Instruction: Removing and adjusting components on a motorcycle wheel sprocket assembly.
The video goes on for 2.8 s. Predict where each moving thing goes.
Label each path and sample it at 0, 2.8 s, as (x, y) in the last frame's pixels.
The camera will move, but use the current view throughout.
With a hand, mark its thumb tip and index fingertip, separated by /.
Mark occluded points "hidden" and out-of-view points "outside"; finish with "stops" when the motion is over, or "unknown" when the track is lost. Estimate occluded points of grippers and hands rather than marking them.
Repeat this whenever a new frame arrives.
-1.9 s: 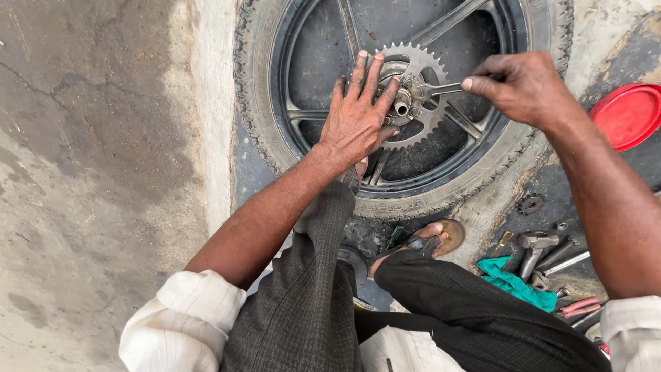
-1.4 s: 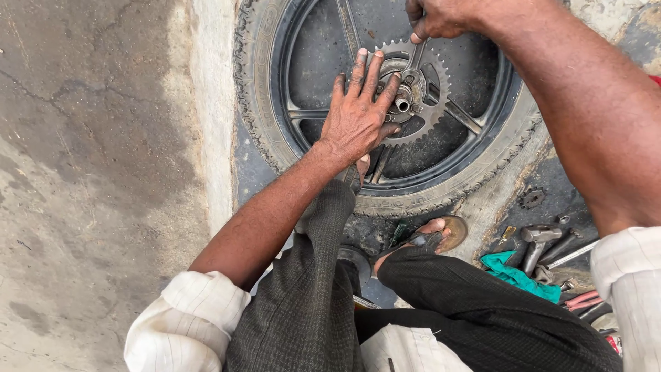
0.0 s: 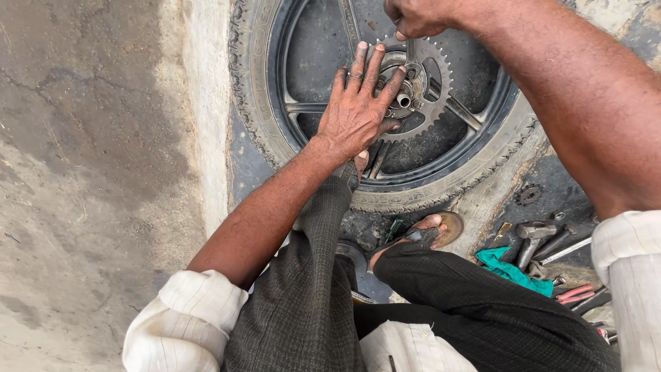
steel open-end spanner: (410, 48) (429, 46)
right hand: (404, 29)/(404, 21) (455, 13)/(455, 5)

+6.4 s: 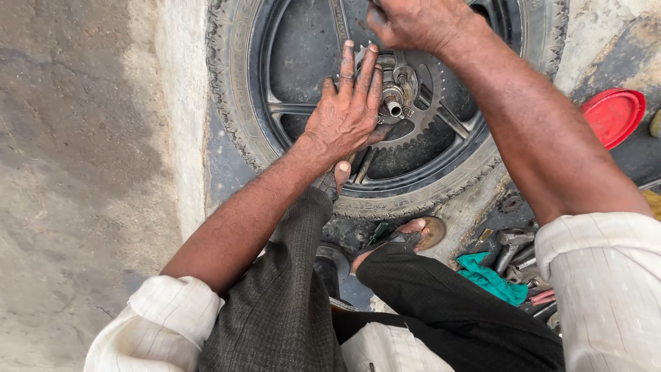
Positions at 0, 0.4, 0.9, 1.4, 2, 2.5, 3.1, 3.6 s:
steel open-end spanner: (400, 58) (360, 88) (308, 127) (385, 19) (409, 43) (393, 20) (440, 26) (405, 48)
hammer with steel pipe handle: (508, 251) (508, 251) (508, 251) (508, 251) (508, 251) (508, 251) (508, 251) (513, 238)
teal cloth rag: (491, 279) (491, 279) (491, 279) (491, 279) (491, 279) (496, 303) (508, 301) (508, 301)
left hand: (390, 131)/(375, 69) (369, 178)/(352, 118) (326, 140)/(308, 101) (407, 28)/outside (403, 79)/outside (390, 61)/outside (435, 67)/outside (425, 100)/(416, 51)
right hand: (372, 12)/(379, 5) (352, 91)/(356, 68) (319, 122)/(327, 106) (381, 60)/(378, 29) (548, 228)/(547, 212) (507, 319)/(518, 318) (531, 368)/(545, 357) (497, 278)/(530, 257)

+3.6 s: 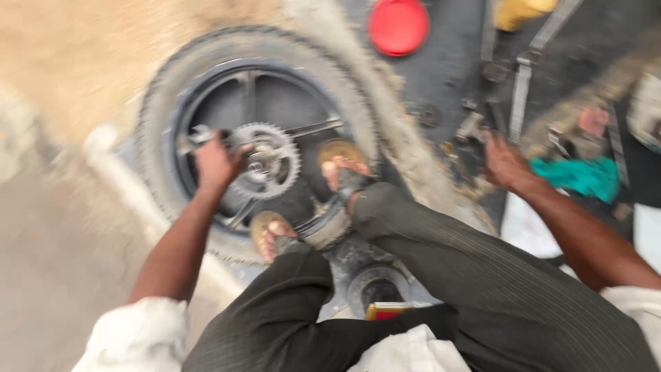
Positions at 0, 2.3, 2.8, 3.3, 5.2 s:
steel open-end spanner: (215, 142) (207, 131) (206, 134) (223, 130) (216, 156)
hammer with steel pipe handle: (475, 129) hidden hidden (265, 40) (229, 91)
left hand: (255, 146)/(228, 133) (239, 141)/(216, 126) (243, 147)/(209, 123) (246, 147)/(187, 109) (210, 152)/(214, 151)

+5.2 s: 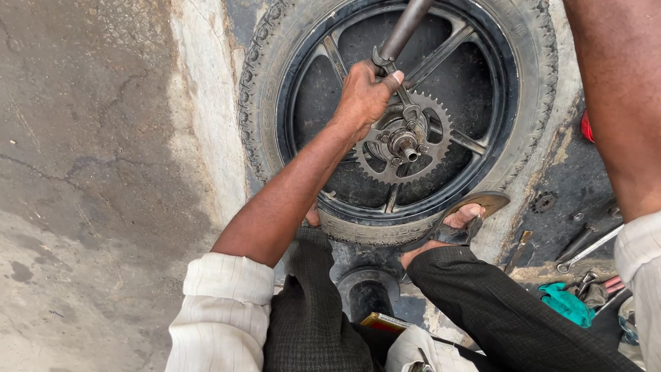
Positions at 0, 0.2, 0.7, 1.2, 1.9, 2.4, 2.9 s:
steel open-end spanner: (399, 87) (400, 89) (405, 93) (407, 93) (398, 92) (392, 97) (415, 96)
hammer with steel pipe handle: (411, 19) (406, 21) (415, 22) (421, 28) (419, 27) (466, 42) (516, 58)
left hand: (403, 81)/(396, 79) (401, 81)/(393, 81) (408, 88)/(403, 84) (411, 95)/(410, 83) (404, 99)/(403, 75) (397, 102)/(393, 80) (417, 107)/(421, 76)
right hand: (588, 3)/(603, 0) (588, 23)/(603, 22) (588, 41)/(603, 40) (596, 44)/(611, 42) (591, 49)/(606, 46) unknown

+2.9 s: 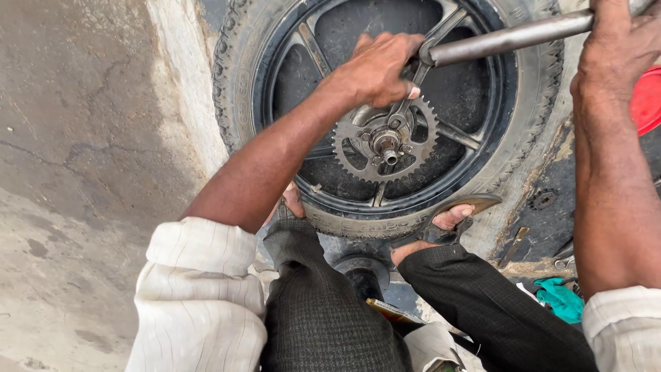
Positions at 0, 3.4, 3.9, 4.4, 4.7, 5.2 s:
steel open-end spanner: (415, 81) (389, 86) (393, 90) (402, 91) (410, 72) (424, 42)
hammer with steel pipe handle: (537, 32) hidden hidden hidden (520, 125) (513, 111)
left hand: (417, 93)/(422, 58) (393, 80)/(385, 43) (401, 91)/(394, 44) (404, 93)/(410, 49) (460, 74)/(462, 64) (424, 71)/(438, 55)

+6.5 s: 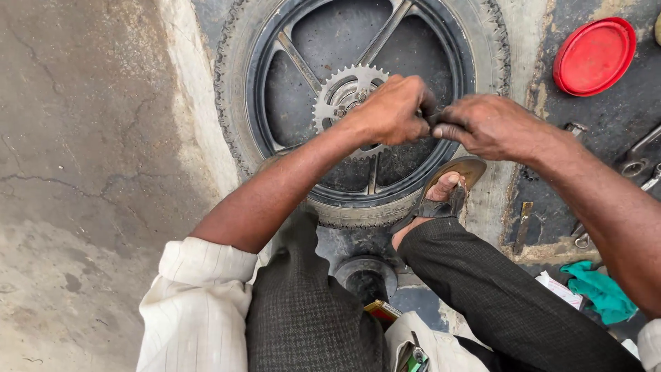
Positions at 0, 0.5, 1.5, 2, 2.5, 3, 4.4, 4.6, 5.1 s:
steel open-end spanner: (432, 117) (409, 120) (406, 147) (425, 117) (422, 104) (419, 131) (420, 128) (417, 132) (416, 136)
left hand: (420, 131)/(424, 126) (335, 174)/(333, 165) (363, 156)/(354, 116) (353, 147)/(354, 117) (354, 145)/(356, 118) (352, 151)/(354, 122) (356, 151)/(354, 119) stops
right hand: (438, 139)/(437, 119) (417, 125)/(424, 123) (407, 157)/(404, 162) (433, 118)/(443, 111) (429, 105)/(438, 93) (426, 132)/(434, 144) (424, 126)/(435, 129) (423, 129)/(435, 146) (422, 135)/(436, 153)

